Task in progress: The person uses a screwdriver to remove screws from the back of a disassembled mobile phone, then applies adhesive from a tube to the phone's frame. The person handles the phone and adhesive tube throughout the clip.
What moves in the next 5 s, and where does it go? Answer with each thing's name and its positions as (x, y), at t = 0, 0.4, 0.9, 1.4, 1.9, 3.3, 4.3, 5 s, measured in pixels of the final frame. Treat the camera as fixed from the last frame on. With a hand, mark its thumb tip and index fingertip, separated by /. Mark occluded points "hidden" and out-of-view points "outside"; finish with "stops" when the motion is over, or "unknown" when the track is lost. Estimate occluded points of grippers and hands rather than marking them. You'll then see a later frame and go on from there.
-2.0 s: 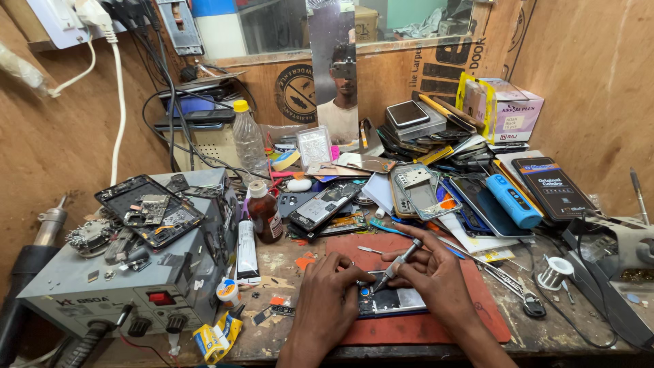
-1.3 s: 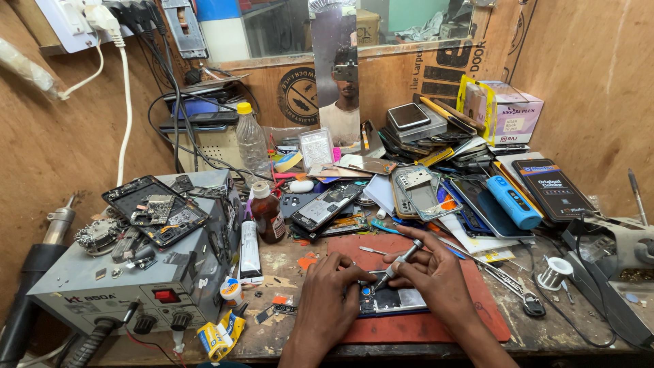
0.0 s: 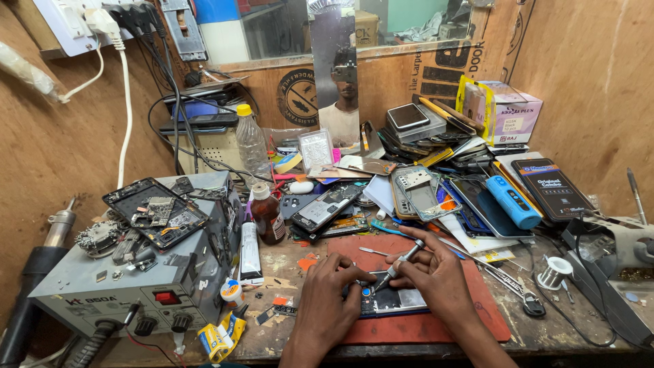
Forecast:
silver precision screwdriver: (400, 265) (399, 265) (399, 265) (390, 262) (380, 270) (376, 275) (381, 273) (385, 274)
left hand: (355, 282)/(371, 279) (360, 285)/(371, 279) (363, 287)/(370, 279) (366, 287)/(370, 277) (367, 289)/(365, 280) (364, 292)/(365, 279) (350, 287)/(374, 284) (351, 287)/(373, 284)
right hand: (398, 262)/(403, 229) (396, 260)/(403, 230) (393, 262)/(401, 226) (379, 271)/(378, 217) (368, 279)/(365, 231) (366, 281)/(357, 237) (371, 275)/(363, 230) (368, 280)/(368, 240)

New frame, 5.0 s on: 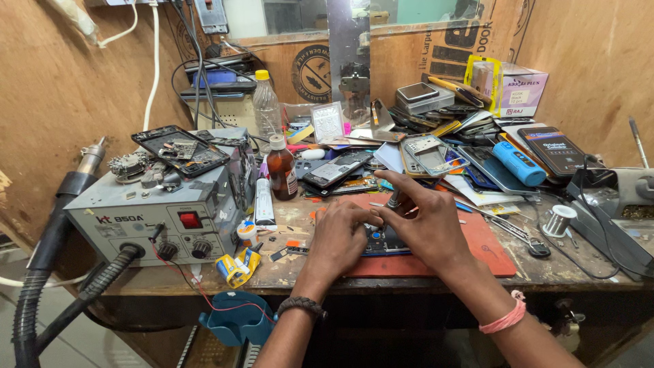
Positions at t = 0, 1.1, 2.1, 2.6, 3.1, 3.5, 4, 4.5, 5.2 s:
silver precision screwdriver: (392, 203) (406, 208) (415, 208) (412, 208) (440, 200) (438, 200) (429, 204) (434, 201) (458, 195)
blue phone with its back cover removed: (388, 240) (391, 238) (396, 235) (392, 237) (402, 235) (401, 233) (397, 232) (400, 231) (408, 231)
left hand: (359, 227)/(379, 226) (388, 260)/(384, 221) (379, 244)/(380, 221) (380, 230)/(380, 222) (390, 262)/(369, 222) (396, 219)/(382, 201) (389, 214)/(387, 207) (390, 226)/(386, 208) (386, 227)/(386, 208)
right hand: (376, 211)/(378, 171) (397, 210)/(410, 166) (406, 208)/(419, 169) (401, 210)/(416, 168) (441, 192)/(464, 166) (441, 193)/(462, 164) (425, 199)/(451, 159) (431, 196)/(459, 159) (463, 186)/(489, 159)

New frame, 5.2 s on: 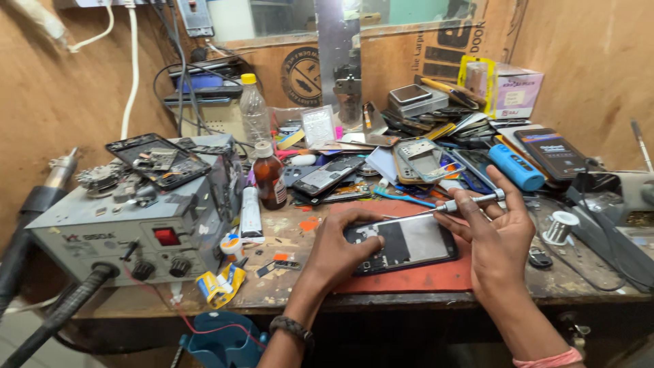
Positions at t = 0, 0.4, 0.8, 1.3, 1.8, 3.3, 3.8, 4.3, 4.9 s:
silver precision screwdriver: (455, 205) (482, 197) (467, 194) (467, 199) (461, 202) (450, 207) (446, 205) stops
blue phone with its back cover removed: (402, 244) (406, 243) (412, 245) (413, 245) (413, 245) (417, 249) stops
left hand: (379, 241)/(378, 220) (380, 243)/(376, 224) (385, 251)/(404, 242) (387, 251)/(403, 242) (411, 269)/(403, 244) (415, 271)/(405, 245) stops
right hand: (460, 197)/(486, 167) (476, 194)/(502, 159) (457, 194)/(480, 155) (456, 196)/(480, 154) (448, 197)/(470, 155) (445, 195)/(444, 164) (439, 191)/(447, 169) (421, 199)/(429, 177) (431, 206)/(424, 167)

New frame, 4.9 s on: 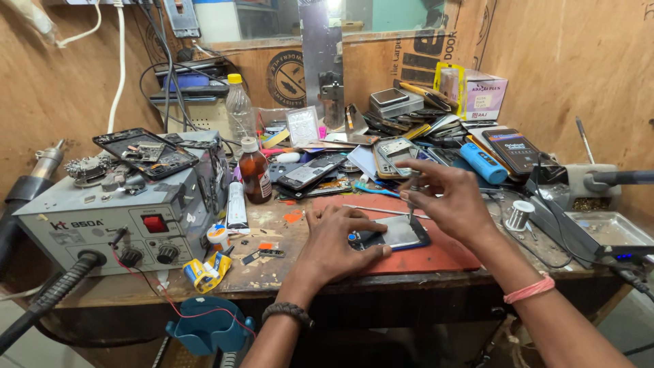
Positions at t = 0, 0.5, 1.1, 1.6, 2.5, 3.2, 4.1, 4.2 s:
silver precision screwdriver: (413, 194) (416, 195) (426, 188) (369, 191) (338, 205) (457, 201) (444, 212) (444, 213)
blue phone with its back cover removed: (388, 235) (388, 236) (389, 234) (370, 237) (370, 237) (385, 238) (382, 235) (380, 235)
left hand: (389, 256)/(380, 234) (388, 255)/(381, 234) (388, 255)/(390, 221) (264, 197)/(284, 198) (240, 212)/(269, 212) (385, 259)/(381, 234) (351, 221)/(360, 210) (336, 213)/(348, 202)
right hand: (403, 195)/(397, 160) (405, 200)/(401, 164) (415, 193)/(428, 155) (363, 186)/(379, 162) (330, 202)/(341, 165) (459, 190)/(467, 181) (443, 206)/(456, 184) (443, 206)/(456, 184)

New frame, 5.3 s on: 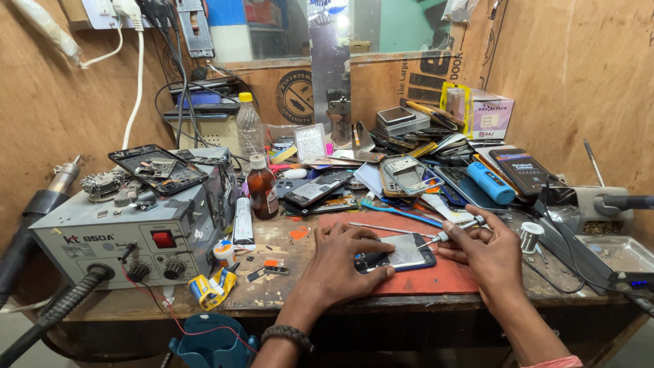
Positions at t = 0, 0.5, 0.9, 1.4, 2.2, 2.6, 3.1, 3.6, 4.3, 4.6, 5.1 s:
silver precision screwdriver: (451, 233) (451, 235) (451, 234) (450, 235) (451, 235) (451, 234) (451, 233) (449, 231) (437, 219) (427, 215) (422, 214)
right hand: (450, 226)/(465, 208) (450, 227)/(466, 208) (450, 227)/(466, 209) (448, 227)/(465, 210) (450, 226)/(467, 210) (449, 227)/(469, 211) (448, 227)/(471, 207) (447, 225)/(471, 199) (423, 223)/(439, 178) (414, 220)/(418, 184) (410, 221)/(408, 186)

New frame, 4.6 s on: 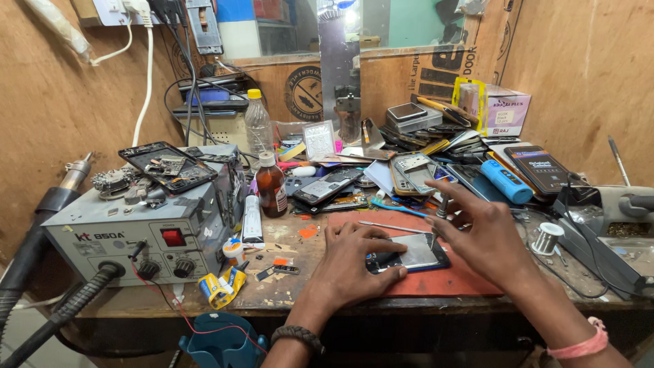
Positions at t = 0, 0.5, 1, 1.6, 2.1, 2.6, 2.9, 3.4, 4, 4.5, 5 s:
silver precision screwdriver: (441, 215) (437, 214) (440, 216) (452, 218) (435, 212) (434, 217) (446, 219) (450, 218) (457, 212) (462, 236) (463, 241)
blue phone with its back cover removed: (406, 254) (406, 253) (408, 254) (405, 254) (408, 249) (409, 250) (407, 254) (402, 251) (400, 253) (394, 245) (394, 251)
left hand: (403, 277)/(401, 252) (402, 277)/(400, 253) (405, 274)/(403, 251) (404, 274)/(401, 251) (404, 271)/(403, 249) (403, 273)/(402, 250) (403, 272)/(401, 250) (394, 261)/(395, 239) (383, 282)/(358, 240) (384, 275)/(363, 222) (380, 243)/(377, 231)
right hand: (428, 220)/(433, 182) (425, 220)/(422, 184) (425, 222)/(429, 184) (426, 221)/(440, 195) (420, 214)/(418, 186) (422, 217)/(418, 188) (433, 215)/(439, 178) (425, 218)/(436, 186) (456, 206)/(447, 194) (434, 253)/(445, 252) (436, 251)/(442, 253)

